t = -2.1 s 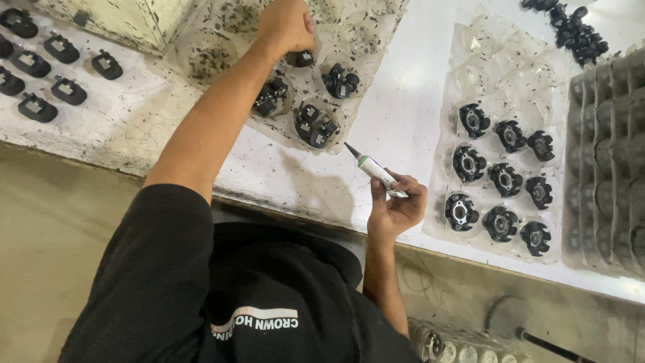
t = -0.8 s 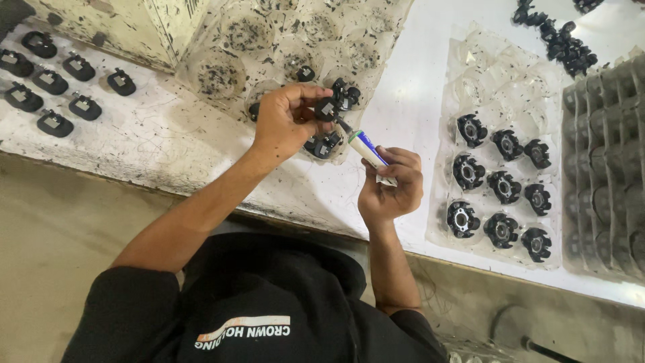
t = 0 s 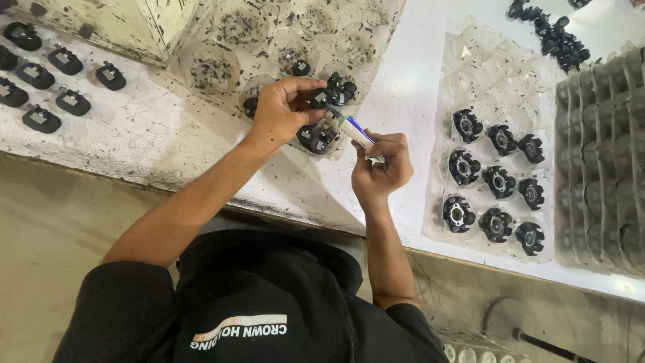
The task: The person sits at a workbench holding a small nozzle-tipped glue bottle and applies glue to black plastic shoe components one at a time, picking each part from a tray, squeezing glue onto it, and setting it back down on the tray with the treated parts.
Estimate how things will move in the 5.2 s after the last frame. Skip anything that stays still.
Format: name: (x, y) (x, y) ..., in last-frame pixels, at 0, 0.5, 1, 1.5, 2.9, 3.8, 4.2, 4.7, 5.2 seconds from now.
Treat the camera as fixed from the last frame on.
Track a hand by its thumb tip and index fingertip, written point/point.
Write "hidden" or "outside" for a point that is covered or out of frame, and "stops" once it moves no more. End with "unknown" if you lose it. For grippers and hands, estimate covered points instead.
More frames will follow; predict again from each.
glue tube with nozzle: (358, 134) (361, 131) (365, 140) (360, 141) (365, 132) (351, 131) (383, 127) (372, 113) (359, 121)
black plastic shoe component: (319, 98) (323, 102) (327, 117) (320, 119) outside outside stops
black plastic shoe component: (300, 68) (300, 68) (300, 68) (300, 68) (300, 68) (297, 61) (295, 58) (317, 79) (317, 84)
left hand: (322, 114)/(324, 86) (324, 117)/(325, 93) (322, 122)/(329, 111) (314, 121)/(322, 113) (13, 121)/outside (309, 68)/(287, 56) (308, 66)/(309, 57) (320, 97)/(321, 63) (319, 101)/(324, 69)
right hand: (357, 139)/(374, 150) (360, 141)/(381, 152) (363, 146)/(384, 158) (358, 146)/(382, 158) (367, 139)/(390, 144) (352, 138)/(368, 140) (380, 136)/(398, 141) (369, 128)/(392, 133) (357, 129)/(377, 141)

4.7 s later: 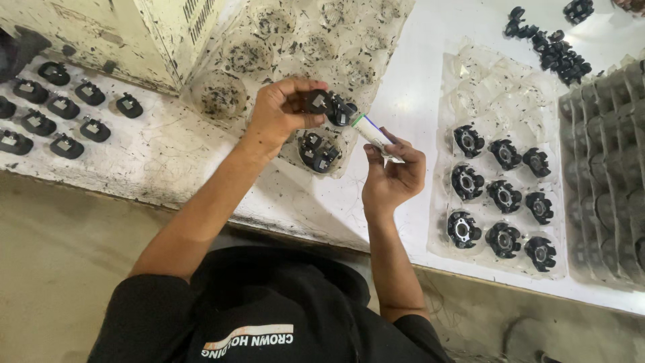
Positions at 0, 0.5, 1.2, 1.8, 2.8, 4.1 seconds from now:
glue tube with nozzle: (372, 132) (360, 140) (357, 145) (353, 142) (364, 154) (380, 144)
black plastic shoe component: (319, 102) (318, 106) (319, 111) (321, 117) (323, 132) (47, 160)
left hand: (322, 118)/(322, 87) (322, 122)/(326, 92) (323, 127)/(328, 99) (322, 128)/(322, 104) (317, 137)/(328, 125) (68, 169)/(39, 155)
right hand: (370, 146)/(392, 151) (359, 148)/(378, 158) (360, 152)/(375, 164) (357, 151)/(371, 161) (364, 161)/(383, 173) (381, 151)/(401, 155)

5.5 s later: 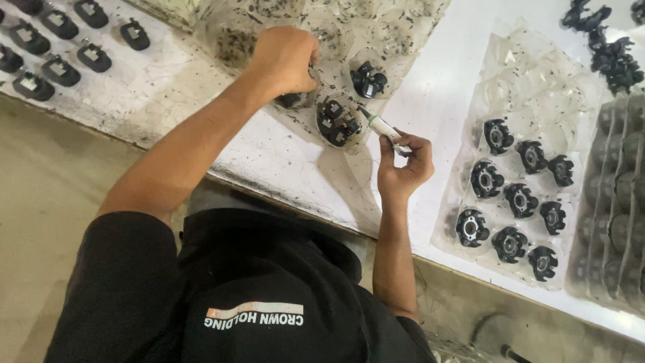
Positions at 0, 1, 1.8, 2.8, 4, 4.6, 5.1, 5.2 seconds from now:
glue tube with nozzle: (385, 129) (414, 140) (401, 147) (395, 152) (396, 157) (404, 150) (401, 144) (400, 144)
black plastic shoe component: hidden (367, 97) (361, 101) (357, 106) (355, 125) (301, 107) (131, 68) (128, 68)
left hand: (314, 83)/(311, 64) (373, 123)/(375, 77) (360, 120)/(372, 86) (357, 127)/(367, 92) (346, 128)/(359, 118) (304, 122)/(299, 94) (146, 83)/(128, 57) (139, 87)/(121, 62)
right hand: (384, 138)/(401, 142) (410, 151)/(437, 161) (402, 154)/(421, 175) (394, 159)/(415, 179) (393, 162)/(417, 184) (402, 159)/(427, 176) (399, 152)/(425, 166) (398, 151)/(423, 166)

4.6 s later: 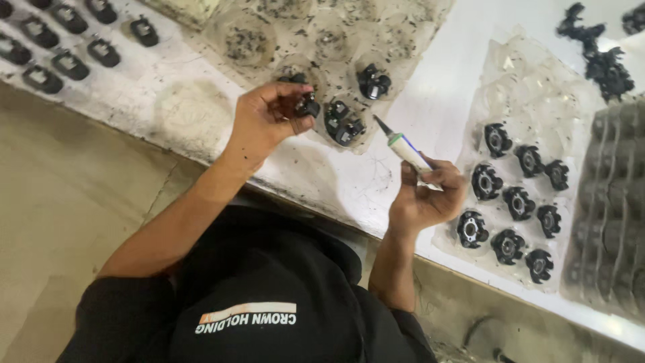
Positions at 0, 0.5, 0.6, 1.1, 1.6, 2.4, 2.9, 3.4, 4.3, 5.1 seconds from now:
glue tube with nozzle: (407, 151) (403, 145) (403, 145) (396, 146) (400, 161) (378, 119) (388, 109) (394, 114) (388, 120) (400, 118)
black plastic shoe component: (307, 106) (138, 64) (134, 64) (137, 77) stops
black plastic shoe component: hidden hidden hidden hidden hidden (308, 55) (345, 55) (357, 65) (354, 75) (356, 86)
left hand: (308, 122)/(305, 94) (152, 80)/(134, 53) (145, 83)/(127, 58) (157, 93)/(134, 58) (306, 87)/(303, 66) (305, 35)/(315, 36) (351, 74)/(351, 37) (354, 86)/(364, 51) (351, 96)/(364, 62) (349, 97)/(358, 75)
right hand: (404, 160)/(429, 177) (402, 153)/(427, 167) (401, 153)/(425, 167) (395, 153)/(420, 166) (396, 171)/(422, 186) (381, 135)/(399, 129) (384, 120)/(404, 128) (389, 124)/(409, 139) (387, 127)/(404, 145) (394, 127)/(414, 143)

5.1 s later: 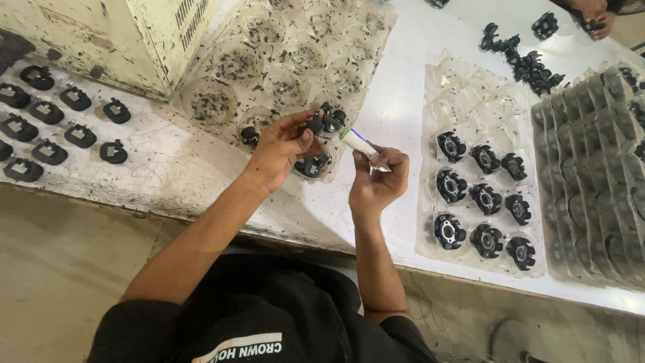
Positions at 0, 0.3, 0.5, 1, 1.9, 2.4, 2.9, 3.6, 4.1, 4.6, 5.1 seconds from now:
glue tube with nozzle: (359, 143) (350, 147) (351, 148) (345, 151) (359, 149) (368, 149) (361, 149) (365, 151) (358, 163) (349, 167) (349, 168)
black plastic shoe component: (314, 123) (318, 132) (316, 132) (305, 135) (84, 173) stops
black plastic shoe component: hidden hidden hidden hidden (251, 135) (251, 135) (265, 132) (286, 127) (307, 131) (305, 135) (306, 137)
left hand: (311, 134)/(316, 114) (312, 138)/(319, 124) (308, 137)/(318, 125) (300, 137)/(311, 128) (101, 183)/(75, 167) (167, 160)/(145, 146) (247, 140)/(255, 128) (296, 138)/(296, 112) (314, 147)/(311, 114) (309, 152)/(309, 121) (308, 156)/(309, 124)
right hand: (356, 152)/(376, 163) (351, 154)/(370, 168) (351, 156)/(370, 169) (348, 159)/(366, 168) (358, 155)/(378, 159) (368, 154)/(387, 157) (362, 153)/(378, 152) (365, 158)/(384, 159) (356, 173)/(381, 181) (348, 174)/(368, 185) (349, 175)/(369, 186)

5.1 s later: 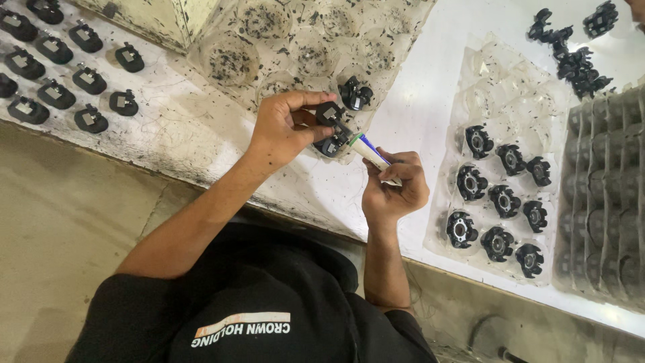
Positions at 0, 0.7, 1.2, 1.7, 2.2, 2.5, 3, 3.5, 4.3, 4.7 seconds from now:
glue tube with nozzle: (369, 151) (371, 146) (377, 150) (376, 151) (397, 147) (395, 140) (388, 140) (391, 142) (378, 143) (371, 142)
black plastic shoe component: (329, 113) (333, 117) (343, 128) (337, 130) (261, 122) (146, 120) (64, 129) (68, 125) (56, 129) (56, 129)
black plastic shoe component: (283, 111) (283, 111) (283, 111) (283, 111) (283, 111) (283, 111) (283, 111) (283, 111) (284, 108) (297, 97)
left hand: (327, 133)/(333, 99) (333, 128)/(336, 103) (333, 134)/(341, 118) (327, 130)/(339, 121) (266, 137)/(257, 109) (155, 131)/(135, 106) (77, 141)/(50, 126) (87, 141)/(46, 126) (291, 117)/(276, 99) (295, 101)/(293, 93)
right hand: (368, 159)/(388, 174) (367, 153)/(389, 166) (372, 154)/(398, 174) (372, 156)/(394, 173) (395, 153)/(419, 166) (394, 145)/(416, 158) (386, 143)/(407, 153) (389, 145)/(409, 157) (377, 148)/(392, 160) (370, 148)/(384, 158)

